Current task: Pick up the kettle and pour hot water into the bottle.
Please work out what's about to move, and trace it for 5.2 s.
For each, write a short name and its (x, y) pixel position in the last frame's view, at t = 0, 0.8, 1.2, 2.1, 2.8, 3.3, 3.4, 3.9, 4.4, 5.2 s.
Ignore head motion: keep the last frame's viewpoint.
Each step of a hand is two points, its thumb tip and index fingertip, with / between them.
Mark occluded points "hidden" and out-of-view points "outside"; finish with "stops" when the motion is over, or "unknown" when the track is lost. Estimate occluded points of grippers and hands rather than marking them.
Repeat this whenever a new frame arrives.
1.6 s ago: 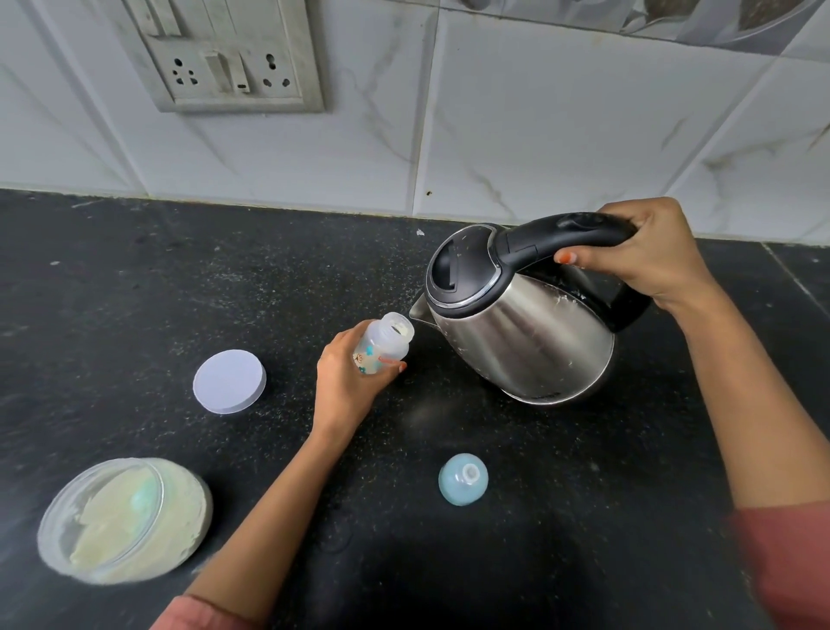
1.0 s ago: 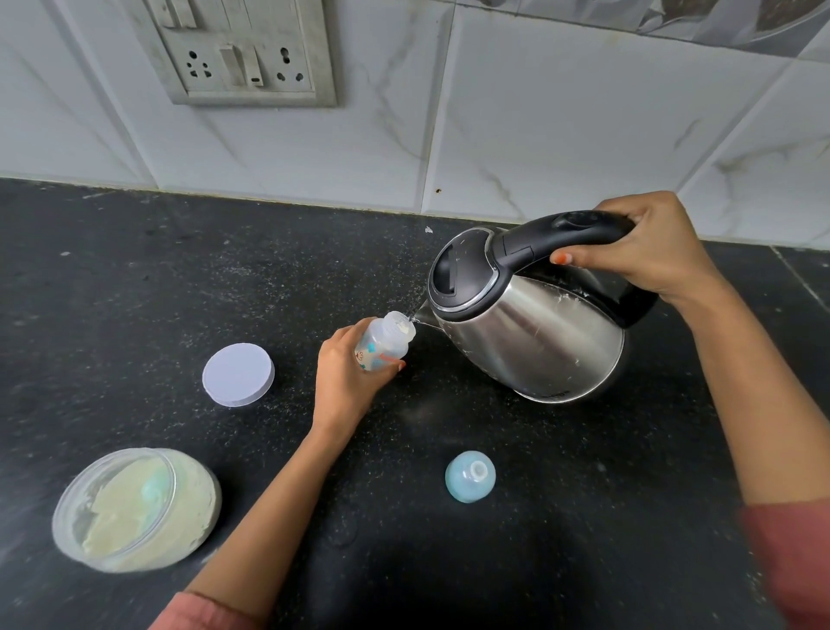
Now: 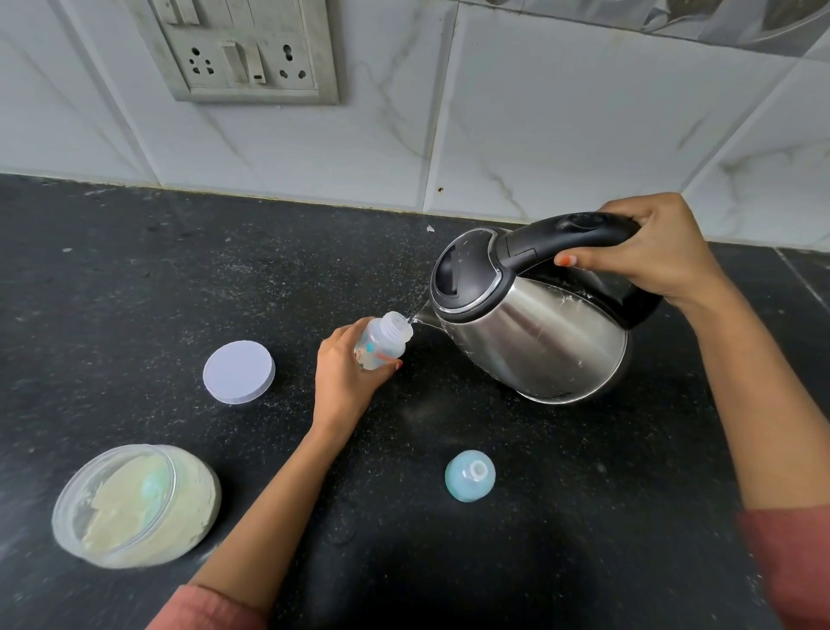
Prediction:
right hand: (557, 257)/(580, 248) (544, 261)/(569, 243) (542, 254)/(570, 238) (546, 251)/(572, 234) (550, 249)/(579, 229) stops

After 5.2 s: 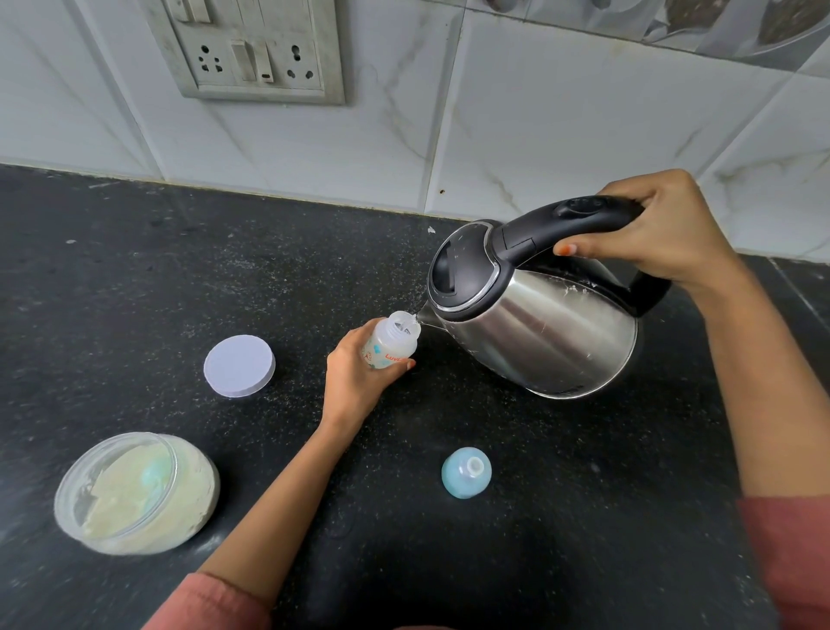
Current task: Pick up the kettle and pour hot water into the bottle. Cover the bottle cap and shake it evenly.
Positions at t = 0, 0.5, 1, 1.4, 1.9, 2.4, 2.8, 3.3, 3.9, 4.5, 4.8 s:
stainless steel electric kettle: (539, 309) (535, 315) (544, 320) (570, 318) (581, 319) stops
clear printed baby bottle: (389, 343) (390, 345) (400, 344) (411, 350) (427, 353) (438, 356) (437, 366) (404, 429) (371, 479) (365, 483) (361, 485)
blue bottle cap with clear dome: (466, 473) (466, 473) (466, 473) (466, 473) (466, 473) (466, 473) (466, 473) (466, 473) (464, 470) (398, 455) (373, 469)
left hand: (411, 361)/(386, 317) (414, 361)/(388, 319) (427, 357)/(402, 312) (437, 363)/(413, 319) (453, 368)/(426, 322) (465, 372)/(433, 328) (466, 382)/(436, 331) (432, 447)/(409, 394) (398, 502)/(373, 445) (392, 511)/(371, 446) (387, 508)/(375, 446)
right hand: (551, 247)/(580, 231) (550, 254)/(580, 242) (616, 256)/(617, 242) (668, 258)/(674, 242) (717, 272)/(686, 276) (712, 289)/(685, 280) (682, 300)/(694, 280) (556, 418)/(566, 394) (446, 489)/(464, 435) (371, 486)/(398, 410) (350, 497)/(371, 416)

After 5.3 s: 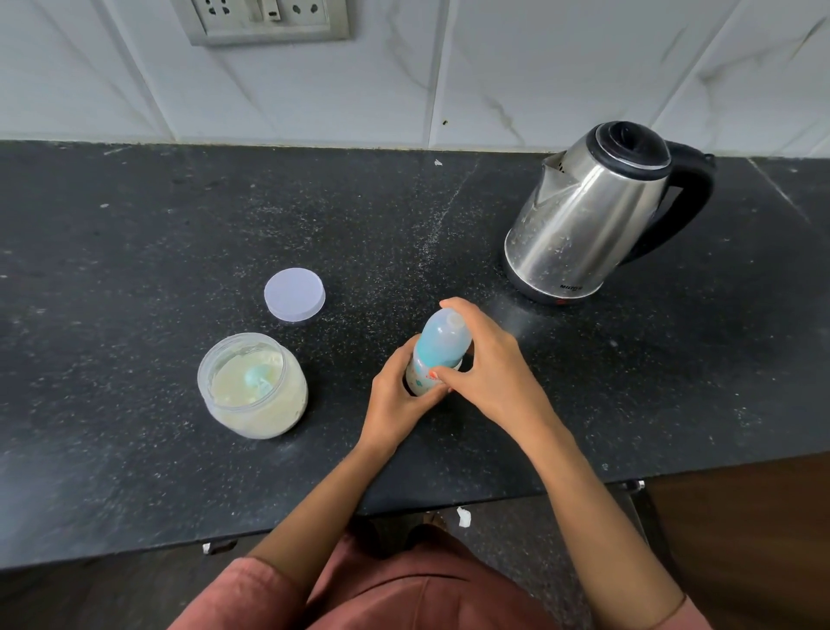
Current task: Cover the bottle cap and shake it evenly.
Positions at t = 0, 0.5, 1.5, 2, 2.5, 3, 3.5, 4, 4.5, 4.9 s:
right hand: (431, 372)/(437, 299) (428, 368)/(443, 301) (415, 376)/(445, 309) (413, 371)/(442, 315) (424, 368)/(445, 319) (434, 362)/(455, 300) (416, 363)/(449, 315) (430, 375)/(444, 317) (438, 376)/(440, 310) (423, 380)/(436, 307)

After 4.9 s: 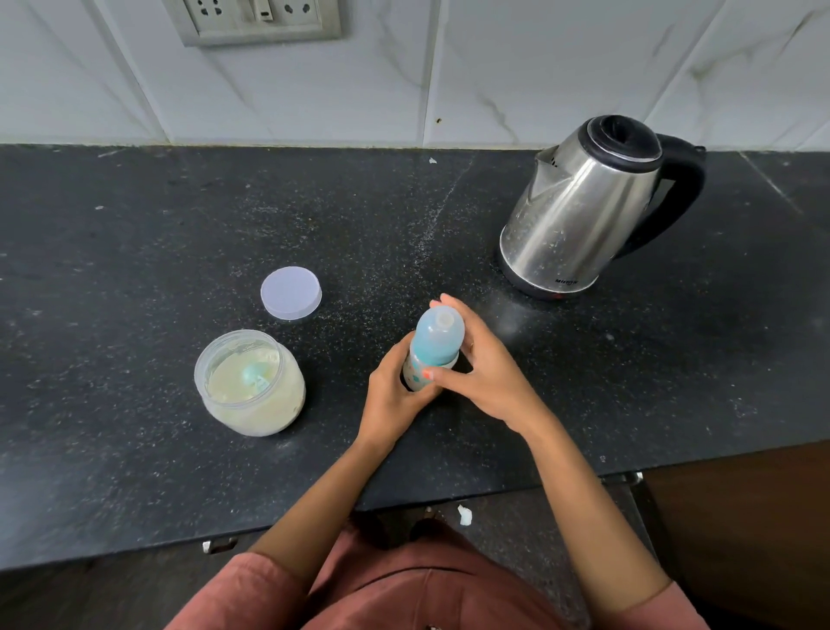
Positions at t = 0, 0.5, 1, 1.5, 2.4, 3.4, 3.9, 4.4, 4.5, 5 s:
clear printed baby bottle: (424, 369) (424, 368) (424, 367) (425, 369) (424, 368) (426, 369) (424, 371) (428, 372) (437, 369) (483, 343)
blue bottle cap with clear dome: (437, 335) (438, 336) (438, 336) (437, 335) (438, 334) (438, 336) (437, 340) (438, 338) (450, 332) (529, 312)
left hand: (447, 377)/(429, 332) (443, 377)/(429, 331) (445, 377)/(428, 330) (445, 378)/(427, 332) (449, 376)/(434, 331) (447, 385)/(435, 333) (445, 379)/(436, 333) (422, 391)/(412, 329) (411, 387)/(401, 329) (397, 328)/(382, 292)
right hand: (420, 375)/(432, 301) (410, 371)/(431, 302) (410, 370)/(434, 307) (411, 366)/(438, 314) (428, 372)/(436, 314) (427, 373)/(430, 316) (414, 364)/(434, 317) (409, 377)/(432, 332) (420, 369)/(442, 332) (512, 313)/(499, 312)

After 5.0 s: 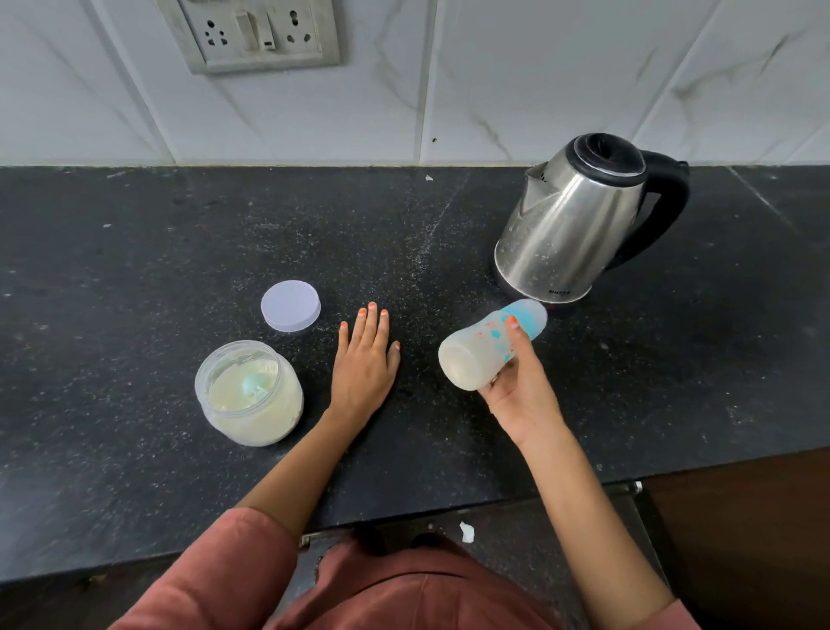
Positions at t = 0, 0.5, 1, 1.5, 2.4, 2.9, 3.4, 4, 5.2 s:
clear printed baby bottle: (477, 352) (485, 360) (474, 342) (484, 333) (437, 389) (481, 345) (457, 372) (478, 357) (509, 348)
blue bottle cap with clear dome: (521, 321) (500, 305) (508, 314) (546, 299) (468, 321) (537, 303) (505, 317) (527, 307) (572, 317)
right hand: (504, 322)/(492, 321) (464, 358)/(491, 315) (499, 306)/(471, 310) (491, 315)/(498, 301) (439, 367)/(437, 349) (493, 320)/(496, 309) (462, 347)/(468, 332) (487, 326)/(489, 316) (521, 326)/(524, 314)

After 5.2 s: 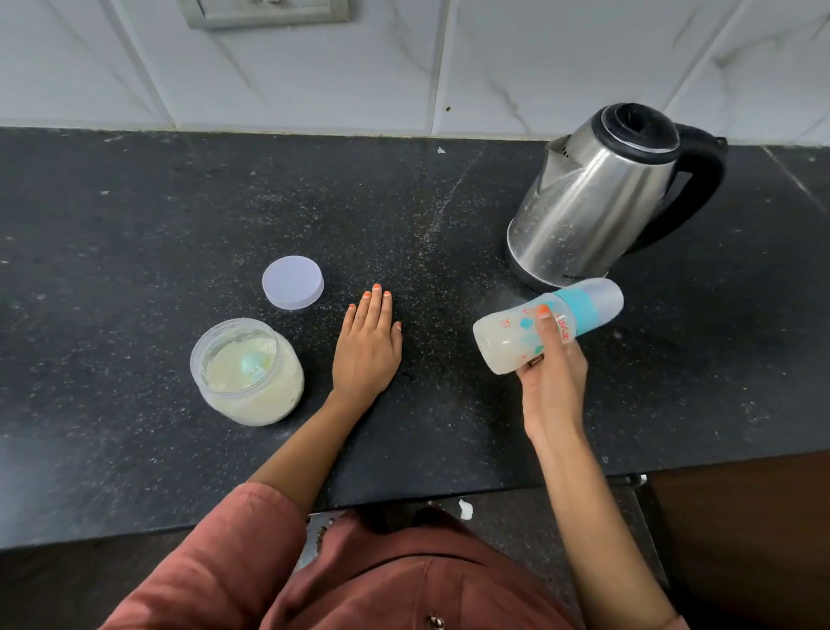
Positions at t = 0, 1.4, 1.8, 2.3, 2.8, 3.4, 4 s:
clear printed baby bottle: (519, 335) (460, 383) (475, 366) (495, 329) (470, 363) (484, 355) (452, 381)
blue bottle cap with clear dome: (589, 305) (494, 307) (519, 300) (561, 296) (521, 302) (538, 297) (495, 313)
right hand: (533, 313)/(536, 300) (449, 352)/(464, 333) (479, 334)/(485, 319) (513, 304)/(512, 289) (474, 334)/(481, 317) (500, 324)/(498, 310) (455, 353)/(458, 338)

